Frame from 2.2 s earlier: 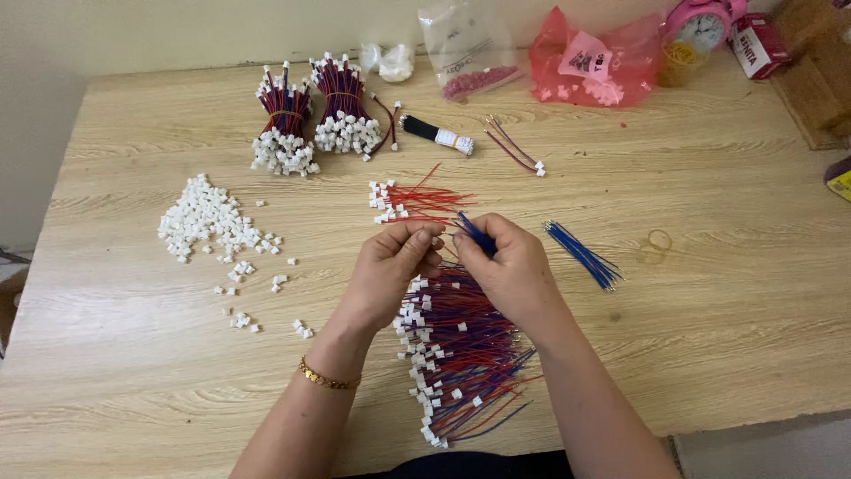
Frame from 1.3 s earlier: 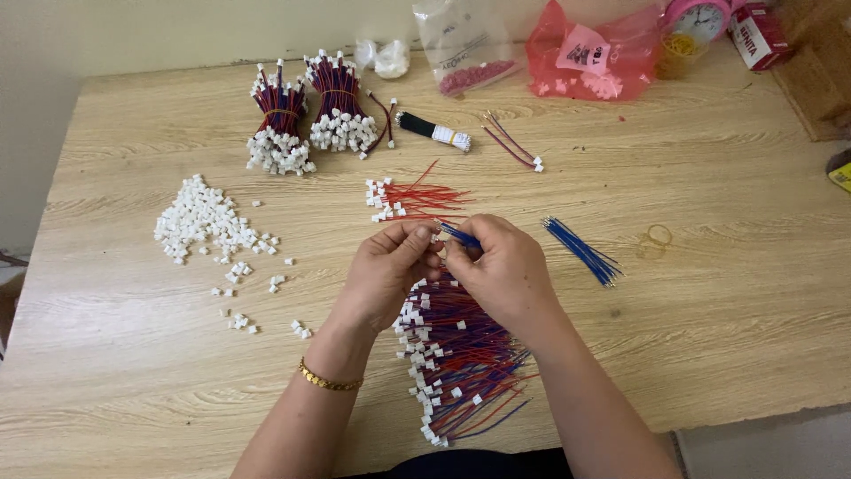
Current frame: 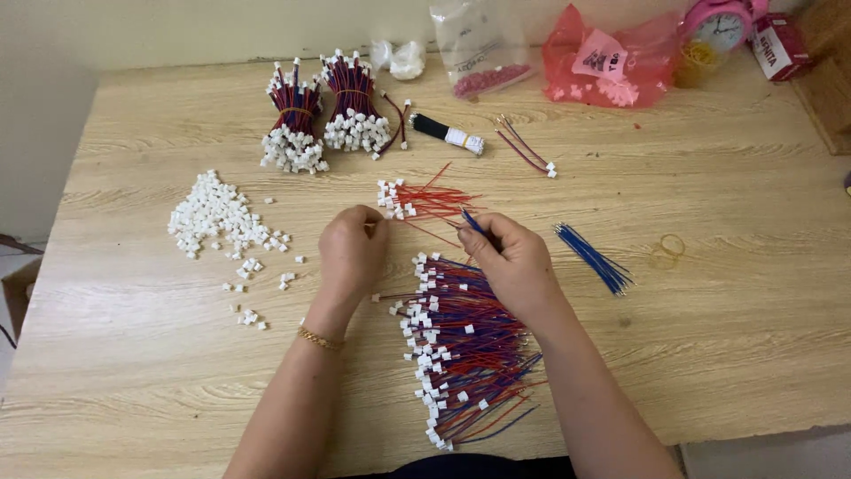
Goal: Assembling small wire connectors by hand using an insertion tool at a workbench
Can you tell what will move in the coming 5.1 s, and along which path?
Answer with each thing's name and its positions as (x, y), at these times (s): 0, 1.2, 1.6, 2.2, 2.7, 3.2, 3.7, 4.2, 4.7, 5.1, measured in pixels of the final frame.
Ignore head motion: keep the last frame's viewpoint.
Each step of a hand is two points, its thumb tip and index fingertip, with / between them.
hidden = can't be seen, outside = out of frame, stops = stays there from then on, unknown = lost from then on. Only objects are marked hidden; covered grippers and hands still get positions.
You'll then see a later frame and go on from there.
bunch of blue wires: (483, 232) (489, 235) (479, 239) (481, 238) (482, 239) (476, 241) (526, 206) (471, 231) (461, 237) (481, 233)
red wire with white connector: (410, 225) (445, 230) (440, 234) (442, 237) (442, 238) (448, 242) hidden hidden hidden hidden
red wire with white connector: hidden hidden hidden hidden hidden (418, 223) (418, 223) (417, 225) (446, 232) (450, 234)
left hand: (386, 226)/(380, 222) (441, 238)/(447, 230) (430, 236)/(435, 222) (430, 238)/(438, 222) (431, 237)/(439, 222) (439, 242)/(443, 230) (421, 260)/(420, 241) (393, 236)/(392, 226) (448, 237)/(449, 230) (441, 232)/(450, 229)
right hand: (465, 231)/(462, 236) (467, 234)/(467, 230) (458, 238)/(461, 234) (462, 244)/(470, 248) (458, 244)/(468, 249) (459, 245)/(465, 251) (512, 208)/(496, 217) (472, 228)/(465, 237) (466, 238)/(459, 245) (462, 238)/(459, 238)

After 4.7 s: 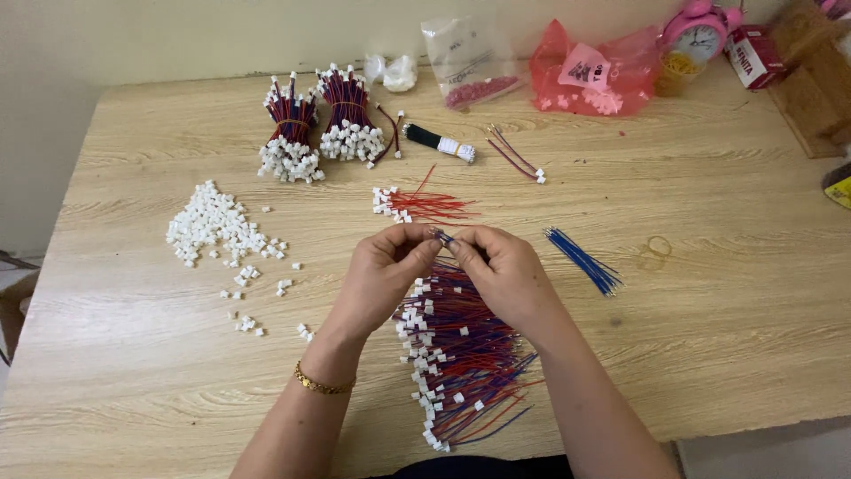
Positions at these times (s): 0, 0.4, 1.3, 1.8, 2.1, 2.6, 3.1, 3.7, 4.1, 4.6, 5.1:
bunch of blue wires: (451, 242) (470, 239) (466, 244) (461, 245) (461, 249) (497, 210) (454, 235) (459, 244) (481, 240) stops
red wire with white connector: hidden hidden hidden hidden hidden hidden (417, 231) (442, 242) stops
left hand: (439, 243)/(440, 236) (431, 239)/(440, 235) (426, 236)/(440, 240) (435, 242)/(446, 251) (433, 242)/(443, 252) (404, 234)/(399, 221) (404, 237)/(403, 234) (438, 239)/(442, 233) (436, 242)/(445, 231) (431, 243)/(437, 223) (435, 245)/(437, 226)
right hand: (456, 243)/(449, 251) (452, 244)/(449, 244) (453, 249)/(456, 250) (449, 252)/(457, 251) (450, 254)/(451, 255) (493, 215)/(484, 227) (458, 243)/(452, 240) (456, 248)/(453, 246) (458, 242)/(459, 241) (458, 242)/(461, 244) (464, 241)/(470, 244)

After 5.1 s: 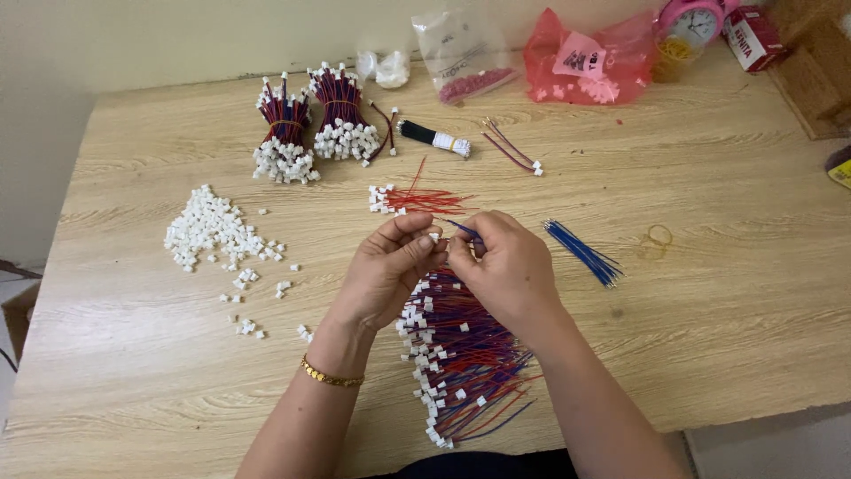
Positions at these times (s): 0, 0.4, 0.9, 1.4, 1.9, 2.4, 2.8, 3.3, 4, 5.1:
bunch of blue wires: (469, 233) (463, 237) (487, 204) (460, 226) (442, 232) (460, 232) (460, 238) (461, 239) (451, 244) (472, 213)
red wire with white connector: hidden hidden hidden (422, 218) (427, 230) (436, 238) (431, 235) (432, 236) (438, 251) hidden
left hand: (428, 242)/(429, 222) (434, 242)/(434, 225) (399, 243)/(394, 231) (409, 227)/(404, 221) (423, 232)/(427, 224) (434, 236)/(440, 232) (419, 229)/(429, 226) (420, 230)/(431, 229) (432, 246)/(437, 244) (410, 216)/(407, 212)
right hand: (455, 237)/(462, 240) (451, 242)/(456, 246) (480, 208)/(475, 209) (461, 235)/(459, 235) (451, 234)/(442, 235) (446, 241)/(441, 235) (448, 240)/(448, 240) (446, 241)/(448, 248) (448, 251)/(450, 253) (470, 226)/(469, 226)

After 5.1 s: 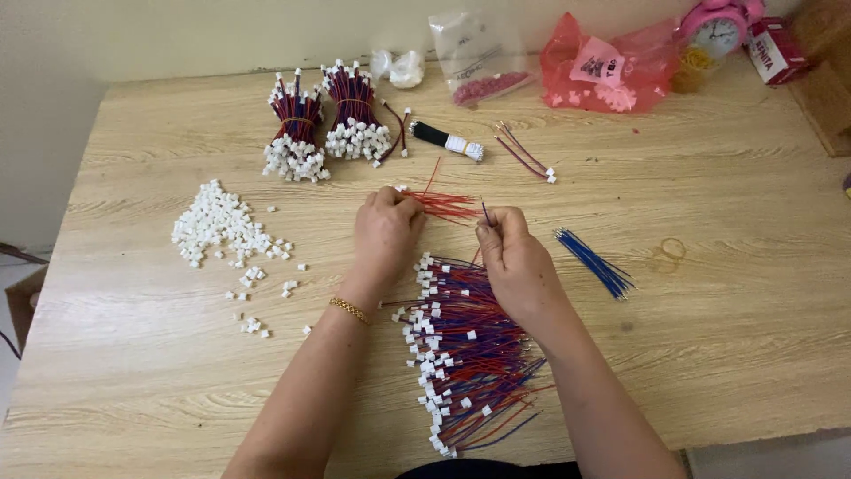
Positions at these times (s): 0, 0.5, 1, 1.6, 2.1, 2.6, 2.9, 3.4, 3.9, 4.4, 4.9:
bunch of blue wires: (487, 217) (471, 229) (462, 239) (466, 242) (467, 243) (463, 244) (465, 245) hidden hidden hidden hidden
bunch of blue wires: (594, 263) (594, 263) (594, 263) (594, 263) (594, 263) (594, 263) (594, 263) (594, 263) (591, 254) (586, 241) (585, 225)
red wire with white connector: (432, 210) (442, 219) (441, 232) (448, 237) (449, 239) (449, 239) (452, 242) (456, 242) (473, 265) hidden hidden
left hand: (421, 216)/(418, 212) (424, 223)/(427, 215) (428, 228)/(439, 220) (435, 231)/(448, 227) (436, 232)/(447, 228) (438, 231)/(447, 227) (439, 232)/(448, 228) (449, 237)/(455, 233) (458, 269)/(457, 260) (393, 225)/(392, 213) (401, 218)/(403, 211)
right hand: (484, 230)/(483, 230) (473, 240)/(467, 227) (464, 240)/(462, 235) (468, 246)/(471, 245) (469, 246)/(472, 248) (462, 251)/(468, 252) (465, 247)/(468, 250) (462, 244)/(469, 240) (571, 255)/(589, 248) (580, 244)/(588, 245) (564, 227)/(574, 222)

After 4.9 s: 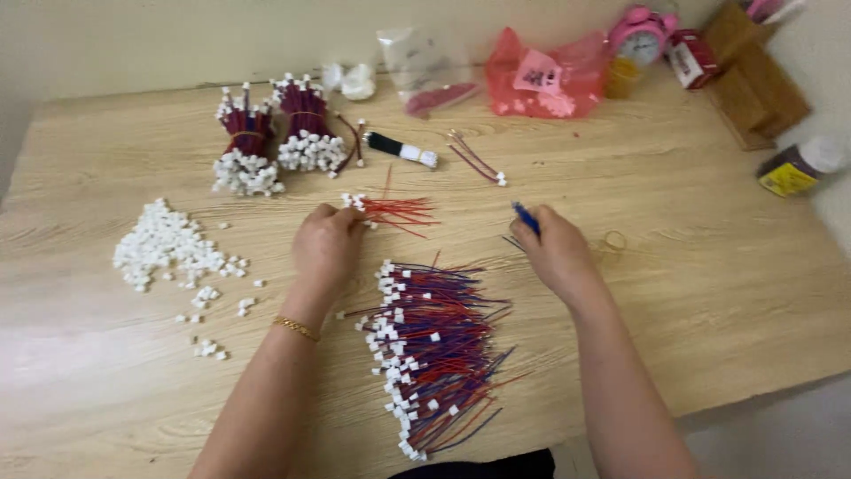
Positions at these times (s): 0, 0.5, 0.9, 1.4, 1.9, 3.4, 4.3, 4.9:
bunch of blue wires: (533, 224) (533, 241) (492, 187) (425, 231) (443, 240) stops
red wire with white connector: (391, 225) (390, 223) (366, 193) (396, 223) (407, 232) (405, 240) stops
left hand: (360, 228)/(361, 221) (365, 229)/(360, 220) (352, 210)/(352, 196) (386, 227)/(396, 222) (395, 232)/(404, 224) (388, 238)/(399, 225) stops
right hand: (515, 226)/(525, 221) (522, 248)/(531, 251) (481, 194)/(469, 191) (411, 231)/(423, 254) (416, 235)/(415, 234) (419, 250)/(427, 246) (420, 247)/(428, 253) (421, 249)/(423, 259)

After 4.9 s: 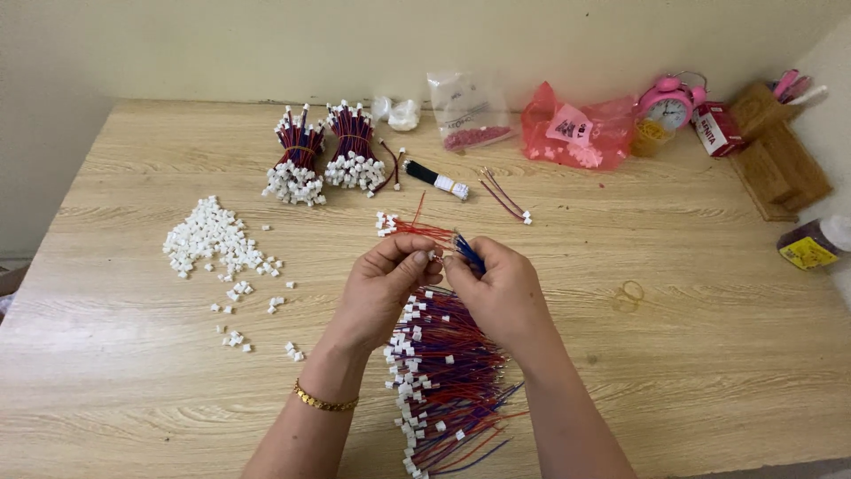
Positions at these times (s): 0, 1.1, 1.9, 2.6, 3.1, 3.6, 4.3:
bunch of blue wires: (472, 258) (503, 227) (477, 235) (466, 258) (484, 252) (467, 255) (462, 261)
red wire with white connector: (436, 257) (433, 284) hidden hidden hidden hidden hidden
red wire with white connector: hidden hidden (414, 236) (457, 247) (435, 251) (437, 255) (439, 261)
left hand: (422, 254)/(430, 247) (410, 290)/(416, 284) (393, 237)/(388, 230) (441, 252)/(442, 244) (435, 251)/(434, 234) (427, 258)/(431, 241) (435, 264)/(433, 254)
right hand: (450, 262)/(451, 272) (489, 231)/(478, 242) (470, 236)/(462, 243) (453, 259)/(449, 264) (463, 251)/(465, 260) (450, 255)/(453, 257) (447, 262)/(451, 262)

